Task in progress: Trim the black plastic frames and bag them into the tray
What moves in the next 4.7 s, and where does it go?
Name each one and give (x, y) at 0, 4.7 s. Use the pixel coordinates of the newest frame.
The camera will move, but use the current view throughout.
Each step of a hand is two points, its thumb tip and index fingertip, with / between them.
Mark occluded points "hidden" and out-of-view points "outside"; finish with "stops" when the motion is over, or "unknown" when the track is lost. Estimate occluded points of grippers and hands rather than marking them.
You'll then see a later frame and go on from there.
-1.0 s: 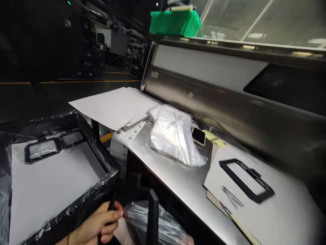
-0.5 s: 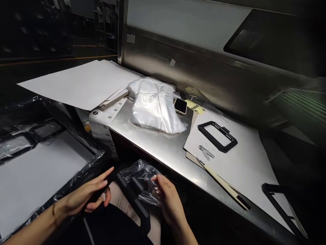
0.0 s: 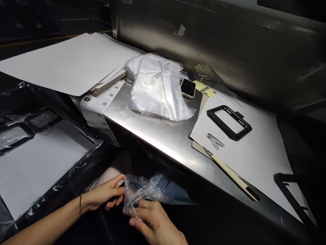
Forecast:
black plastic frame: (229, 122) (150, 170)
left hand: (127, 187)/(130, 180) (137, 145)/(142, 146)
right hand: (132, 223)/(124, 221) (183, 212)/(199, 190)

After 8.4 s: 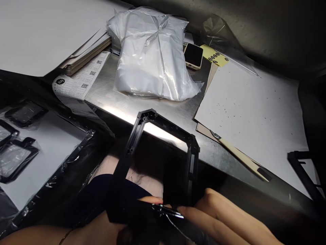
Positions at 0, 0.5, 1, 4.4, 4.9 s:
black plastic frame: (155, 174) (155, 172) (165, 174) (138, 154) (124, 159)
metal nail clipper: hidden hidden (193, 176) (238, 119) (238, 119)
left hand: (146, 207)/(163, 208) (157, 231)/(173, 231) (158, 243)/(169, 200) (102, 150)/(109, 143) unknown

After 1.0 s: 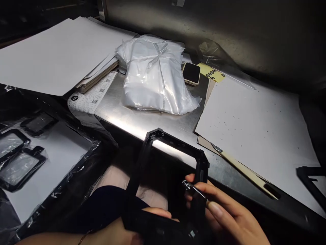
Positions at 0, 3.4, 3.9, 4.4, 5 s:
black plastic frame: (168, 187) (143, 167) (129, 171) (118, 174) (128, 209)
metal nail clipper: (195, 191) (239, 134) stops
clear plastic bag: hidden hidden (152, 86) (179, 138) (157, 169)
left hand: outside/(172, 215) (109, 161)/(115, 154) unknown
right hand: (204, 204)/(193, 186) (164, 169)/(148, 162) (159, 91)/(160, 88) (187, 146)/(180, 155) (154, 201)/(153, 212)

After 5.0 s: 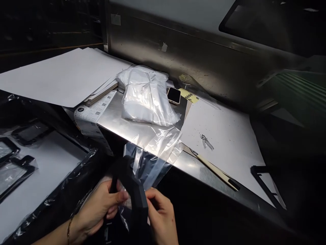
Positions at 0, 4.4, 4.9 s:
black plastic frame: (125, 201) hidden (46, 185)
black plastic frame: (269, 189) outside (163, 173)
clear plastic bag: (149, 167) hidden (48, 185)
right hand: (146, 190)/(145, 201) (283, 208)/(287, 200) unknown

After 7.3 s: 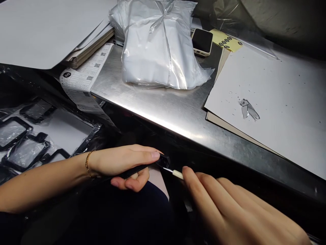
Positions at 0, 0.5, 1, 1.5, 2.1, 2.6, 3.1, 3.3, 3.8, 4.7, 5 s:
black plastic frame: (160, 180) (164, 183) (163, 181) (161, 177) (160, 177) (158, 175) (161, 176) (154, 173) (152, 172) stops
cream-handled craft knife: (182, 177) (180, 180) (181, 181) (183, 177) (179, 176) (216, 156) (247, 138) stops
left hand: (161, 151)/(159, 170) (164, 156)/(165, 170) (163, 155)/(164, 168) (162, 148)/(164, 164) (160, 149)/(161, 167) (157, 148)/(160, 166) (162, 148)/(165, 165) (162, 147)/(164, 165) (162, 146)/(158, 166) (160, 147)/(158, 168) (161, 148)/(155, 167)
right hand: (206, 195)/(187, 172) (210, 202)/(182, 176) (210, 200)/(182, 176) (211, 190)/(184, 170) (204, 193)/(179, 173) (215, 166)/(203, 153) unknown

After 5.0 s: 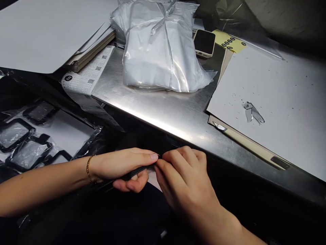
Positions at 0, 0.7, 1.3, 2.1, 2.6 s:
cream-handled craft knife: (251, 146) (251, 146) (251, 146) (251, 146) (205, 171)
left hand: (162, 153)/(156, 174) (158, 153)/(155, 175) (160, 151)/(154, 172) (155, 151)/(156, 175) (153, 151)/(156, 171)
right hand: (161, 164)/(158, 168) (170, 200)/(175, 213) (160, 163)/(158, 171) (228, 144)/(230, 131) (210, 178)/(198, 154)

